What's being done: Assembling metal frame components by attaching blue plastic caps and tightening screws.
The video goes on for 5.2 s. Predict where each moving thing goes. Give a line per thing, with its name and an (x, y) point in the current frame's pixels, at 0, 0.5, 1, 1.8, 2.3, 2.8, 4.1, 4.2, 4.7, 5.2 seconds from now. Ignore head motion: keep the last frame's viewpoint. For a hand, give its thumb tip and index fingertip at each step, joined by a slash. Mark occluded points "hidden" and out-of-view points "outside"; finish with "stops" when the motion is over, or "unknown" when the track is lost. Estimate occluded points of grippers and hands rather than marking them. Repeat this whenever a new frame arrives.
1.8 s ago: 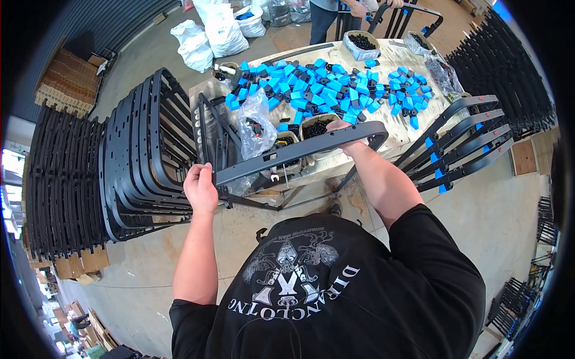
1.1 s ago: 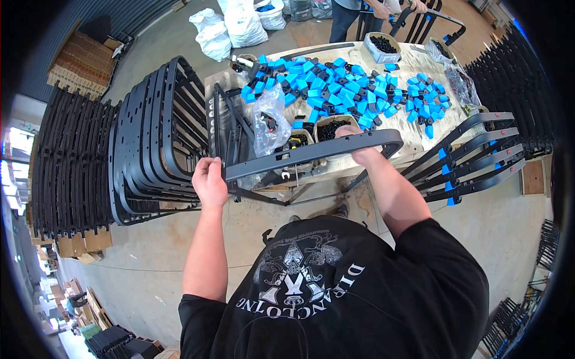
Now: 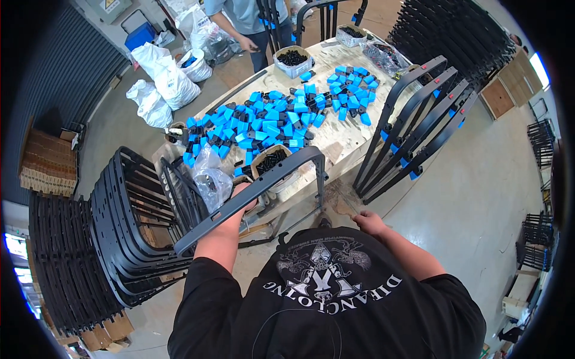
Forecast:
blue and black plastic cap: hidden hidden hidden hidden hidden hidden (265, 141) (252, 141) (254, 215) (256, 234)
handful of black screws: hidden hidden hidden hidden hidden hidden (368, 212) (366, 211) (351, 213) (334, 215)
right hand: (353, 218)/(356, 222) (329, 210)/(333, 214) (330, 214)/(335, 217) (339, 219)/(342, 222) (337, 217)/(340, 219) (322, 201)/(322, 208) (362, 204)/(365, 209) (360, 202)/(363, 207) (346, 205)/(351, 208) (326, 207)/(327, 211)

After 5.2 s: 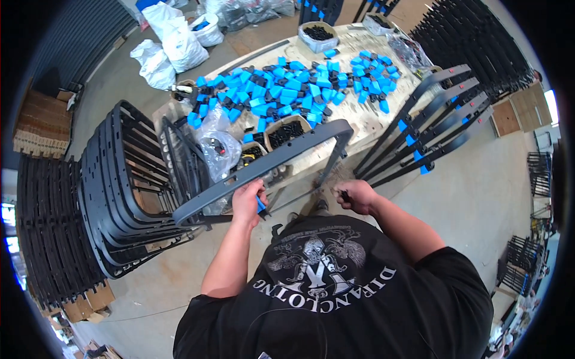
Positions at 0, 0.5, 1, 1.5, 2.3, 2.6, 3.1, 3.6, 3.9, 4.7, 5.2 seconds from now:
blue and black plastic cap: (261, 207) (296, 194) (335, 179) (338, 190) (340, 177) (338, 170) (338, 173) (342, 169) (340, 159) stops
handful of black screws: (345, 196) (332, 189) (358, 177) (355, 174) hidden hidden hidden hidden (360, 173) hidden hidden
left hand: (260, 181)/(261, 180) (327, 193)/(324, 182) (348, 181)/(342, 176) (337, 167)/(330, 161) (344, 178)/(335, 175) (345, 170)/(330, 166) (342, 173)/(335, 171) (344, 170)/(338, 167) (347, 172)/(340, 165) (329, 161)/(325, 160) (324, 155)/(328, 167)
right hand: (338, 186)/(338, 190) (327, 158)/(311, 182) (346, 164)/(346, 174) (349, 165)/(351, 174) (351, 155)/(351, 161) (349, 155)/(349, 161) (345, 152)/(344, 159) (337, 152)/(340, 164) (356, 143)/(347, 169) (342, 160)/(343, 158) (342, 159)/(344, 158)

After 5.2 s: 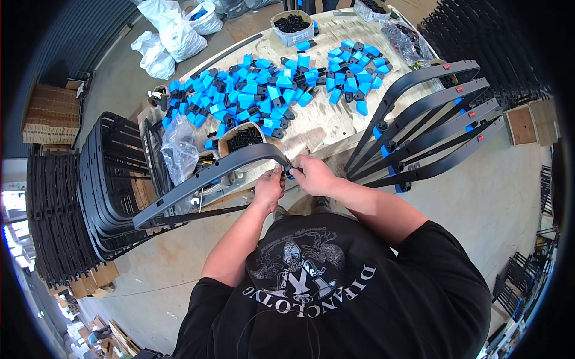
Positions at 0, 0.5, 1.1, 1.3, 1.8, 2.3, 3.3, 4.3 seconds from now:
blue and black plastic cap: (216, 181) (216, 181) (216, 181) (216, 181) (225, 202) (234, 222) (191, 248) (189, 230)
left hand: (278, 165)/(281, 178) (276, 172)/(277, 174) (280, 172)/(284, 178) (282, 173)/(281, 176) (232, 183)/(219, 177) (227, 232)/(229, 217) (181, 259)/(183, 253) (173, 228)/(176, 227)
right hand: (294, 172)/(298, 170) (293, 173)/(297, 170) (293, 172)/(298, 171) (294, 172)/(299, 168) (321, 198)/(326, 197) (232, 212)/(226, 224) (184, 239)/(179, 243) (180, 232)/(185, 220)

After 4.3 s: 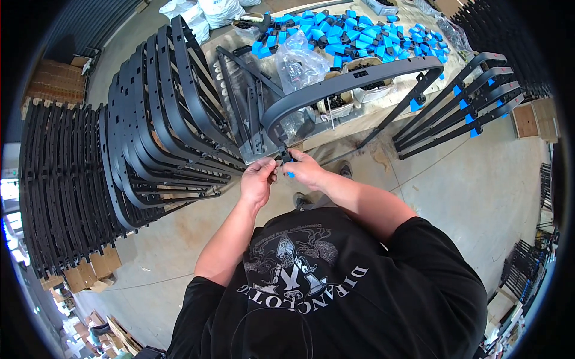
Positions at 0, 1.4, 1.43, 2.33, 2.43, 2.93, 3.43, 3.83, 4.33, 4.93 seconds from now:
left hand: (271, 160)/(273, 160) (293, 174)/(289, 161) (297, 178)/(294, 165) (293, 177)/(292, 167) (292, 176)/(291, 166) (280, 155)/(275, 161) stops
right hand: (281, 166)/(280, 156) (302, 152)/(295, 157) (304, 147)/(294, 155) (296, 170)/(292, 172) (295, 169)/(291, 170) (292, 153)/(290, 149) (288, 147)/(290, 153) (289, 151)/(287, 147) (286, 145)/(289, 154) (289, 149)/(288, 151)

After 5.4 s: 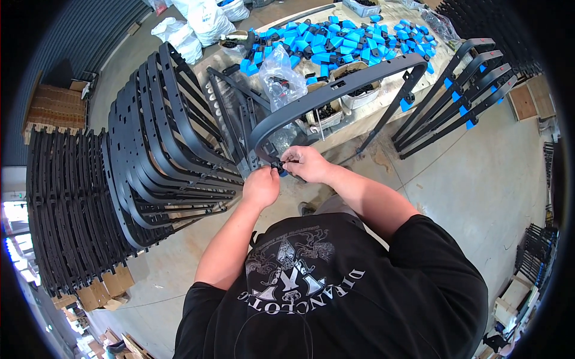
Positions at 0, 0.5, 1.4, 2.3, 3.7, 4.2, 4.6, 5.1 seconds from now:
silver wrench: hidden hidden hidden (327, 189) (345, 193) (311, 178) (297, 195) (295, 172)
yellow and black T-handle hex key: (320, 121) (320, 121) (320, 121) (309, 181) (254, 181) (265, 197) (262, 201) (267, 198)
left hand: (275, 170)/(270, 177) (275, 170)/(270, 177) (274, 171)/(269, 179) (297, 188)/(300, 182) (258, 175)/(256, 172) (264, 169)/(263, 169) (264, 168)/(263, 172) (269, 166)/(266, 171)
right hand: (285, 167)/(284, 162) (281, 158)/(286, 164) (295, 135)/(305, 127) (331, 195)/(319, 185) (345, 203)/(344, 195) (307, 184)/(305, 183) (288, 184)/(290, 181) (292, 175)/(297, 175)

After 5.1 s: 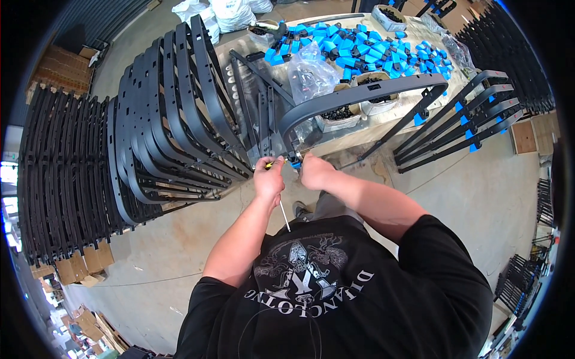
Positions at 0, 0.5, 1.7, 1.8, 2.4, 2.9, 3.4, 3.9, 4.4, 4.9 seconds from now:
silver wrench: (303, 167) (307, 188) (305, 184) (307, 188) (306, 188) (299, 181) (300, 181) (301, 178) (301, 176) (365, 172)
yellow and black T-handle hex key: (276, 188) (273, 192) (273, 192) (275, 192) (275, 191) (273, 193) (272, 192) (271, 192) (271, 181) (263, 194)
left hand: (279, 158)/(276, 162) (276, 160)/(273, 164) (274, 159)/(271, 164) (278, 158)/(275, 163) (277, 161)/(271, 164) (277, 161)/(272, 166) (275, 162)/(269, 165) (277, 173)/(258, 170) (288, 181)/(284, 184) (268, 171)/(262, 177)
right hand: (300, 170)/(305, 171) (290, 178)/(293, 182) (292, 178)/(293, 182) (300, 171)/(304, 170) (297, 178)/(305, 179) (296, 182)/(304, 180) (296, 184)/(302, 177) (297, 191)/(303, 182) (297, 191)/(303, 182) (357, 175)/(356, 172)

